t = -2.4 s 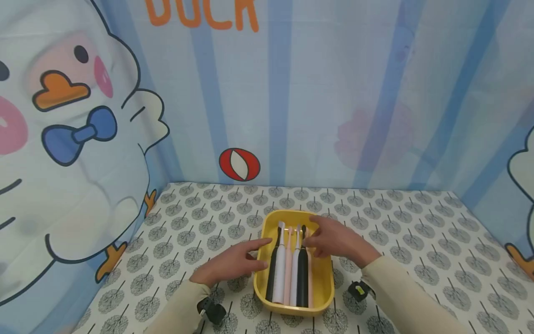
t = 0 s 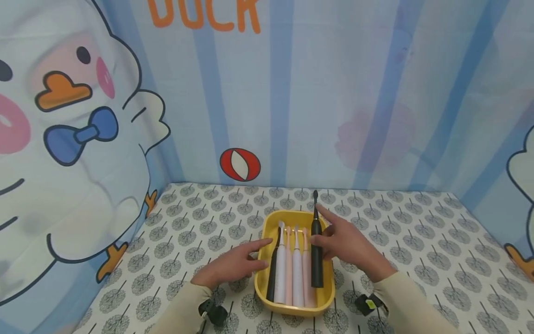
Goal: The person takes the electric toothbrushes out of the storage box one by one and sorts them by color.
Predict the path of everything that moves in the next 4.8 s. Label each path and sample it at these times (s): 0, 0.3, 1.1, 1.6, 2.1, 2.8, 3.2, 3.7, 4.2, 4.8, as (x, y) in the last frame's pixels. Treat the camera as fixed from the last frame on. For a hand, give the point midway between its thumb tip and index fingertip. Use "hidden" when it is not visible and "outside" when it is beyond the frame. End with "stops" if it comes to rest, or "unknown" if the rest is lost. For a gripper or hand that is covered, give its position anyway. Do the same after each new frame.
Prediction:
black electric toothbrush: (316, 242) (328, 229) (360, 212) (362, 214) (362, 219) (362, 222) stops
right hand: (308, 217) (322, 208) (354, 199) (357, 202) (355, 207) (355, 212) (355, 212) (363, 209) (354, 203) (306, 201)

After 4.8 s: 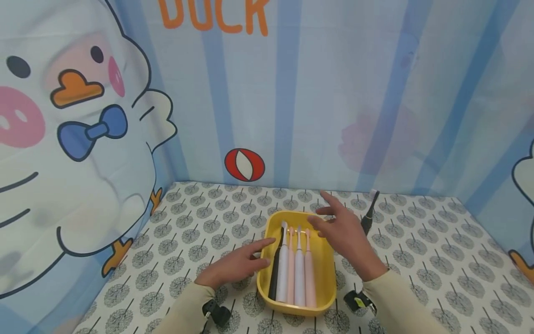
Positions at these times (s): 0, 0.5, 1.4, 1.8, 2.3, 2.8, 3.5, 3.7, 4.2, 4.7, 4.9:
white electric toothbrush: (283, 264) (283, 264) (282, 266) (282, 265) (286, 264) (289, 261) (307, 237) (320, 233) (352, 230) (399, 228) (417, 226)
right hand: (309, 201) (287, 218) (278, 243) (276, 252) (280, 245) (281, 236) (303, 211) (316, 209) (347, 210) (391, 212) (410, 208)

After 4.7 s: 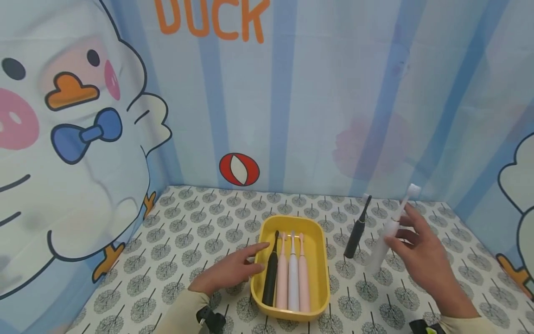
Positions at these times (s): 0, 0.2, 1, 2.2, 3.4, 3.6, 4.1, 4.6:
white electric toothbrush: (390, 231) (407, 229) (431, 233) (433, 237) stops
right hand: (382, 215) (400, 212) (425, 217) (424, 230) (442, 223) (431, 218) (396, 216) (354, 209)

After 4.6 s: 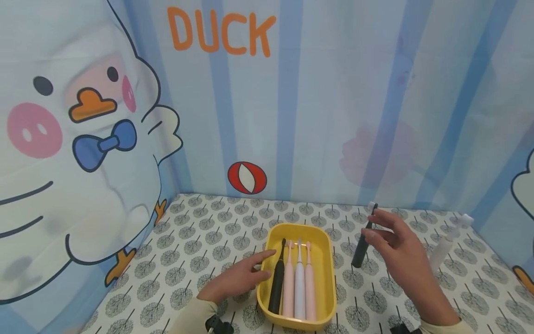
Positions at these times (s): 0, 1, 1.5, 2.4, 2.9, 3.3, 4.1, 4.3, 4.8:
right hand: (360, 216) (291, 223) (284, 231) (276, 246) (280, 249) (278, 252) stops

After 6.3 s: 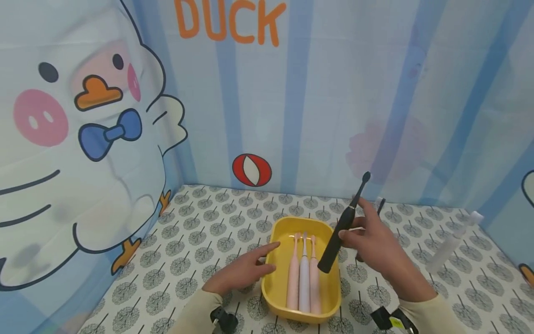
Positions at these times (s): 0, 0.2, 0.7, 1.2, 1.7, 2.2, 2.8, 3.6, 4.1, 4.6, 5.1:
black electric toothbrush: (343, 225) (360, 223) (386, 227) (385, 236) (381, 240) (377, 244) stops
right hand: (341, 208) (356, 207) (381, 213) (378, 226) (371, 232) (368, 236) (367, 237) (372, 236) (381, 225) (358, 221) (329, 215)

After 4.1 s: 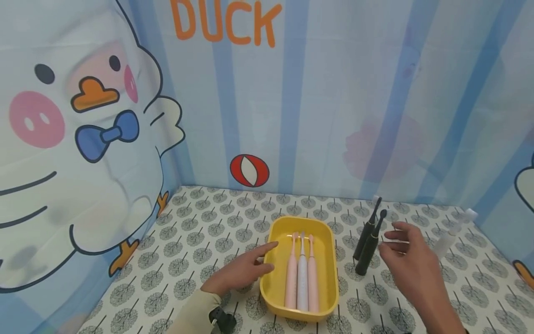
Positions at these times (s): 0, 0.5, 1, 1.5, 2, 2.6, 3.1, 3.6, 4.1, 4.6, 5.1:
right hand: (377, 224) (354, 220) (326, 214) (307, 216) (302, 222) (299, 228) (296, 232) (293, 242) (286, 250) (282, 255) (283, 260)

